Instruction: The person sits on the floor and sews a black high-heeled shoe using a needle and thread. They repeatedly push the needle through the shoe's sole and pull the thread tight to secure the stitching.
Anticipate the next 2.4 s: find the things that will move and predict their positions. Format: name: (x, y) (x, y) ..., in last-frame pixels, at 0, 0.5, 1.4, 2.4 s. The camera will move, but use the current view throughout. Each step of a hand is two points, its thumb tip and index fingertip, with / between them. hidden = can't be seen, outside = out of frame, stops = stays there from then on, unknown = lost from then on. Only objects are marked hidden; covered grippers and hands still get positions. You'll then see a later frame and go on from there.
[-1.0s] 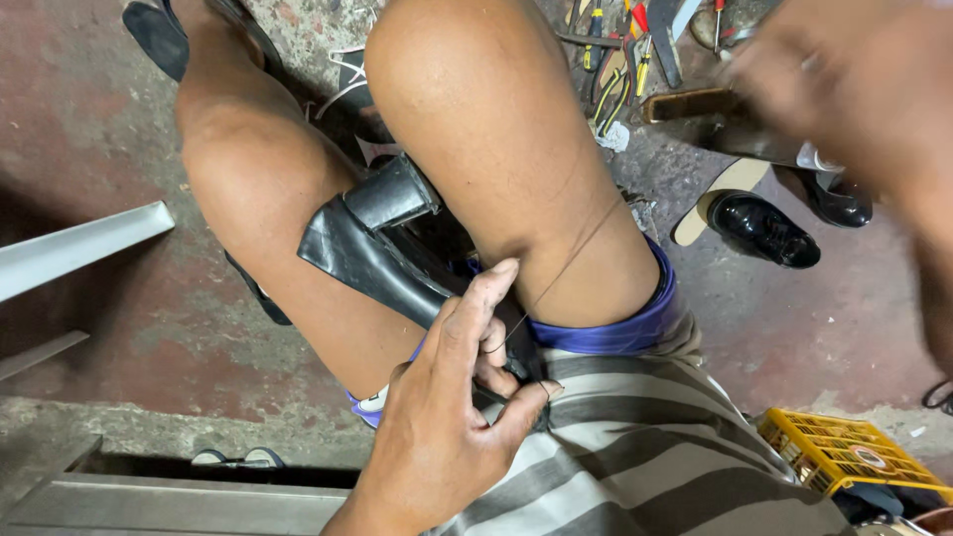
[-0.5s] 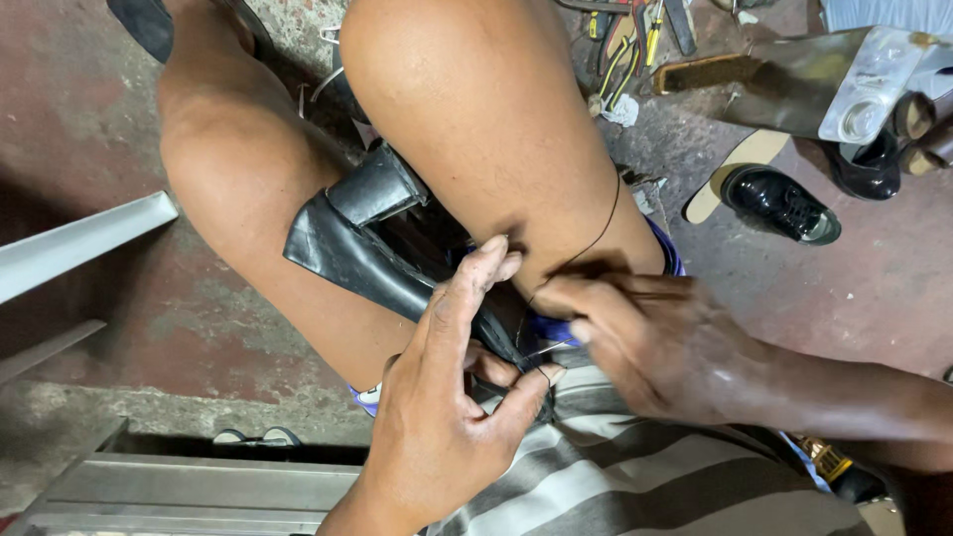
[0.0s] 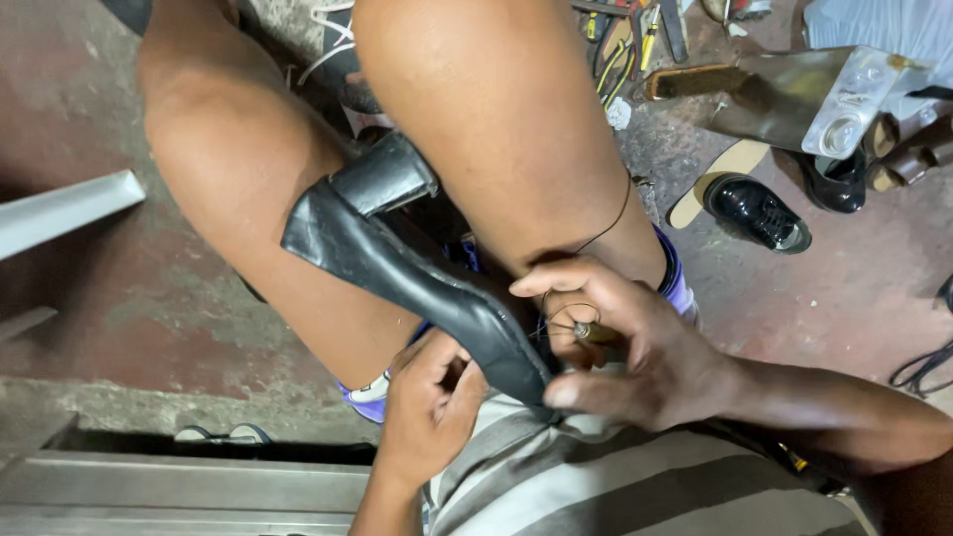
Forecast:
sewing awl needle: (579, 329) (574, 326) (565, 334) (543, 338)
black thread: (593, 241) (595, 247) (600, 259) (616, 247)
left hand: (476, 359)/(474, 351) (430, 344)/(438, 337) (299, 375)/(304, 401) (478, 343)/(482, 350)
right hand: (557, 382)/(528, 288) (526, 377)/(512, 284) (520, 375)/(501, 296) (551, 406)/(528, 292)

